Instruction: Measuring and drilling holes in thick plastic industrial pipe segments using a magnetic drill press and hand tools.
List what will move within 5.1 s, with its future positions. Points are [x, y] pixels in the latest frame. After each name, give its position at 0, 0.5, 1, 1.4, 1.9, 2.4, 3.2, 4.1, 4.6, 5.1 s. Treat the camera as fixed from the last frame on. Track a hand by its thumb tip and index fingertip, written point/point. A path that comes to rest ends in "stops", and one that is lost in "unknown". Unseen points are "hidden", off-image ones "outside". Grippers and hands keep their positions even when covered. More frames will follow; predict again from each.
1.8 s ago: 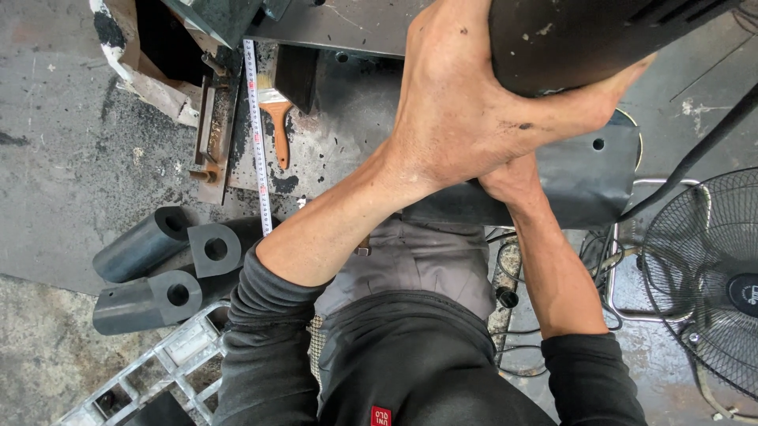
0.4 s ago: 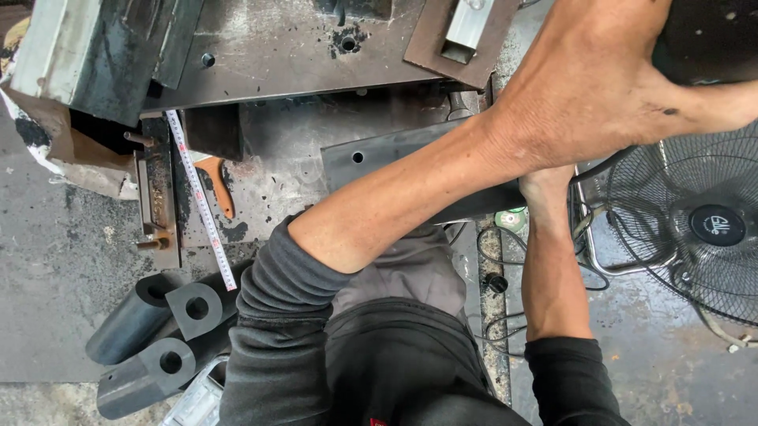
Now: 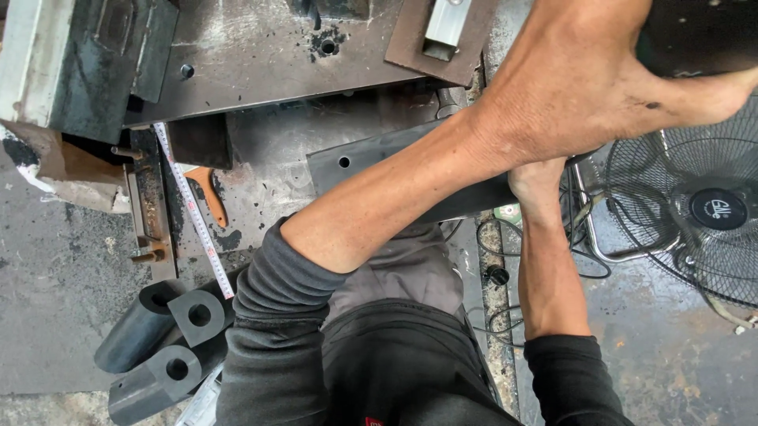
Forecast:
black drilled plastic pipe segment: [432, 178] [432, 178] [432, 178] [432, 178] [433, 196] [437, 196] [397, 169] [288, 165] [288, 168] [283, 163]
teal and black die grinder: [699, 41] [706, 40] outside [642, 112] [578, 126] [554, 127] [539, 134] stops
left hand: [745, 88]/[717, 2] [744, 99]/outside outside [548, 192]/[557, 118] [335, 209]/[328, 200] [328, 212]/[326, 198] [306, 163]/[277, 148] [333, 139]/[300, 107] [328, 137]/[299, 107] [331, 130]/[300, 100]
right hand: [508, 122]/[526, 91] [514, 120]/[543, 84] [725, 179]/[742, 121] [629, 129]/[631, 126] [556, 144]/[588, 146] [528, 150]/[560, 146] [465, 195]/[500, 173] [369, 154]/[390, 123] unknown

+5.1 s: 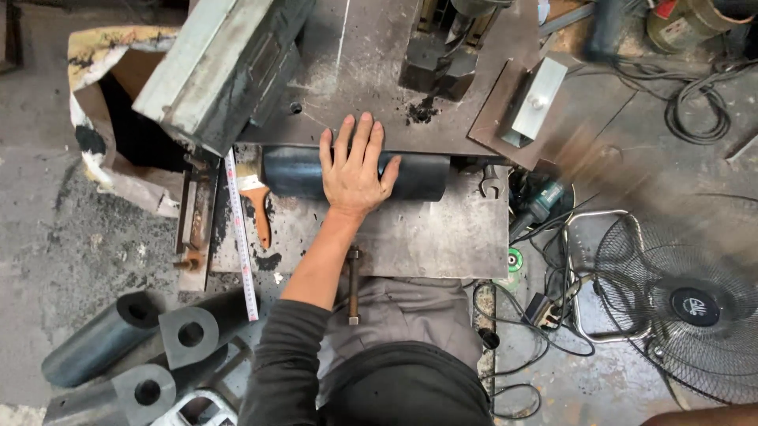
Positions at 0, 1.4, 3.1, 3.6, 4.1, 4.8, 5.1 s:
black drilled plastic pipe segment: [355, 175] [369, 177] [369, 174] [369, 173] [373, 180] stops
black drill press feed handle: [606, 30] [591, 32] hidden hidden hidden [617, 40] [611, 39]
right hand: [748, 347]/[740, 329] outside unknown

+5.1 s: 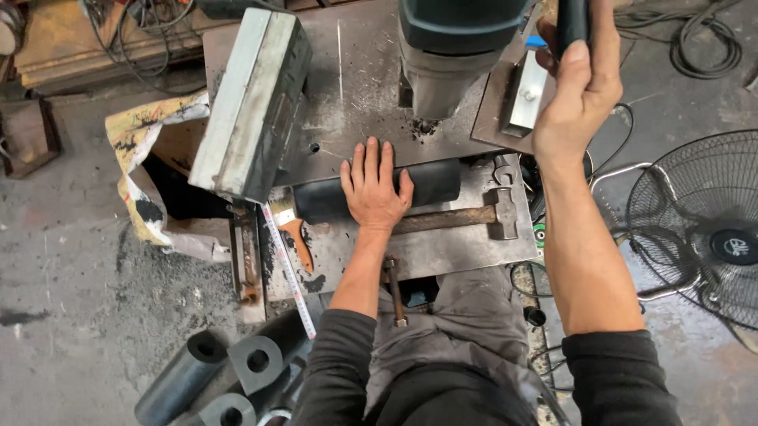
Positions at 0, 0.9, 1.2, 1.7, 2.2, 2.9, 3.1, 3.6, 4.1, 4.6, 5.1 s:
orange-handled paintbrush: [290, 227] [290, 227] [290, 227] [290, 227] [290, 227] [290, 227] [290, 227] [290, 227] [294, 226] [297, 263] [279, 250]
white measuring tape strip: [288, 270] [288, 270] [288, 270] [288, 270] [288, 270] [288, 270] [288, 270] [281, 244] [156, 280] [226, 218] [172, 192]
rusty metal jig with bolts: [246, 260] [246, 260] [246, 260] [246, 260] [246, 260] [246, 260] [246, 260] [246, 260] [246, 260] [246, 260] [219, 272]
open-ended steel wrench: [502, 172] [502, 172] [502, 172] [502, 172] [523, 163] [529, 276] [513, 231] [488, 214] [503, 223] stops
black drill press feed handle: [573, 26] [551, 7] [544, 19] [544, 19] hidden hidden hidden hidden hidden hidden hidden
left hand: [403, 169]/[386, 143] [404, 176]/[385, 139] [403, 176]/[382, 140] [401, 173]/[386, 144] [407, 171]/[389, 140] [412, 161]/[391, 130] [404, 178]/[388, 151] [309, 293]/[303, 293] [248, 311]/[254, 308] [251, 253]/[250, 248] [211, 235]/[223, 235]
right hand: [578, 45]/outside [550, 29]/outside [517, 132]/[528, 106] [478, 217]/[487, 200] [515, 168]/[531, 157] [532, 275]/[538, 272] [506, 265]/[510, 255] [486, 234]/[498, 218] [305, 263]/[300, 237] [331, 267]/[324, 256] [301, 253]/[306, 250]

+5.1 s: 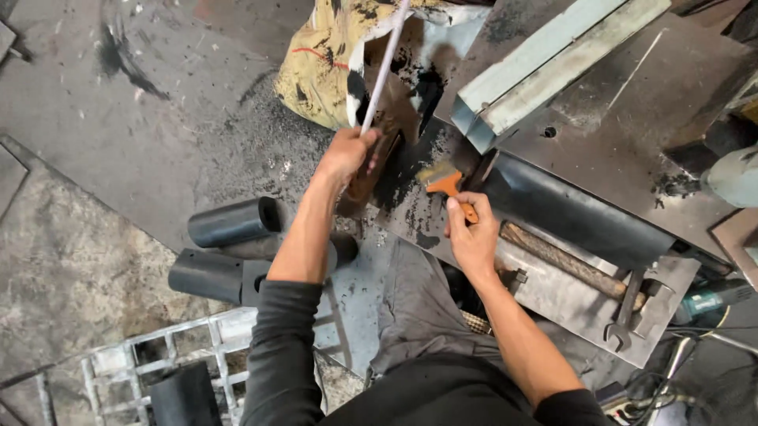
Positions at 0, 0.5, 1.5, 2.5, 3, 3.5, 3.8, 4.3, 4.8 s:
orange-handled paintbrush: [447, 185] [428, 146] [439, 127] [462, 176] [479, 116] [443, 128] [461, 136] [433, 152] [443, 187]
white measuring tape strip: [386, 65] [318, 94] [322, 218] [334, 241] [338, 248] [342, 254] [346, 248] [335, 247] [289, 174]
rusty metal jig with bolts: [373, 166] [339, 187] [358, 309] [368, 321] [367, 320] [367, 319] [368, 319] [370, 322] [345, 266]
left hand: [373, 127]/[379, 133] [325, 182]/[342, 186] [351, 302]/[361, 303] [360, 307]/[369, 310] unknown
right hand: [452, 199]/[454, 200] [437, 148]/[438, 149] [458, 139]/[459, 137] [438, 171]/[449, 181] [458, 128]/[466, 127] [437, 151]/[441, 149] [449, 151]/[454, 150] [456, 154]/[448, 159] [468, 181]/[468, 181]

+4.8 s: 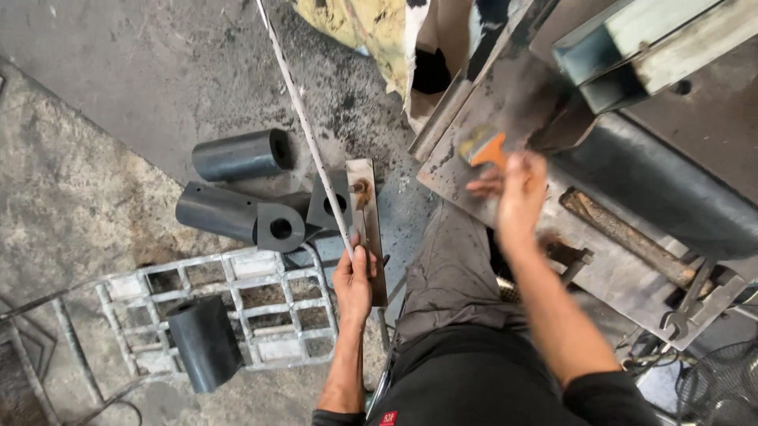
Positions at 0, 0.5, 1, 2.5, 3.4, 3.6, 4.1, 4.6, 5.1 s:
orange-handled paintbrush: [489, 151] [509, 81] [519, 87] [517, 153] [519, 107] [516, 75] [536, 64] [522, 120] [529, 20]
white measuring tape strip: [304, 124] [300, 97] [266, 99] [400, 93] [360, 7] [328, 12] [345, 31] [415, 58] [405, 20]
rusty metal jig with bolts: [366, 231] [386, 214] [386, 236] [387, 232] [411, 155] [412, 173] [406, 185] [416, 177] [410, 169]
left hand: [362, 252]/[360, 236] [370, 250]/[368, 226] [349, 271]/[373, 255] [361, 255]/[362, 258] [378, 181]/[384, 192] [372, 200]/[382, 204] [375, 212]/[384, 218] [389, 205]/[393, 213] [386, 197]/[392, 205]
right hand: [519, 145]/[515, 142] [535, 87]/[538, 84] [524, 106]/[520, 99] [494, 180]/[497, 172] [511, 97]/[526, 91] [508, 86]/[518, 74] [523, 86]/[528, 68] [493, 138]/[518, 127] [509, 44]/[520, 45]

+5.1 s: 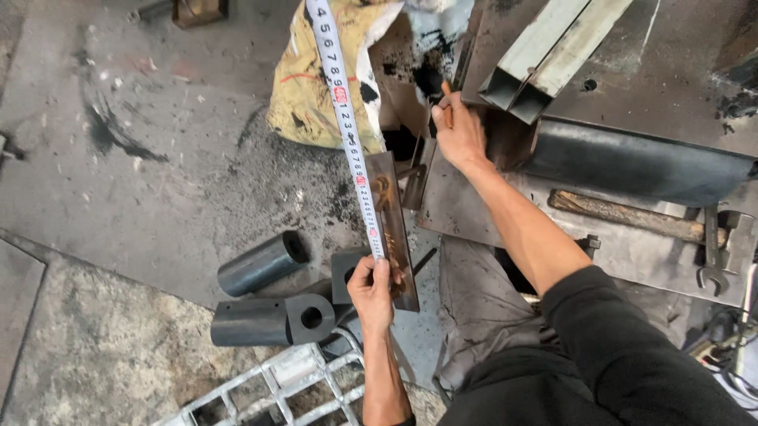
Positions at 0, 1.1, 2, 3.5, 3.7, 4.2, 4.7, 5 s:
orange-handled paintbrush: [447, 92] [537, 253] [541, 252] [709, 305] [732, 281] outside outside outside
white measuring tape strip: [348, 128] [356, 95] [380, 57] [453, 180] [442, 208] stops
rusty metal jig with bolts: [392, 231] [409, 198] [412, 182] [418, 203] stops
left hand: [383, 261]/[391, 266] [386, 215]/[393, 230] [386, 175]/[390, 189] [507, 235]/[491, 225] [603, 255]/[588, 240] [597, 262]/[591, 255] stops
right hand: [439, 112]/[449, 110] [563, 265]/[549, 257] [558, 267]/[547, 260] outside/[742, 322] outside outside outside outside

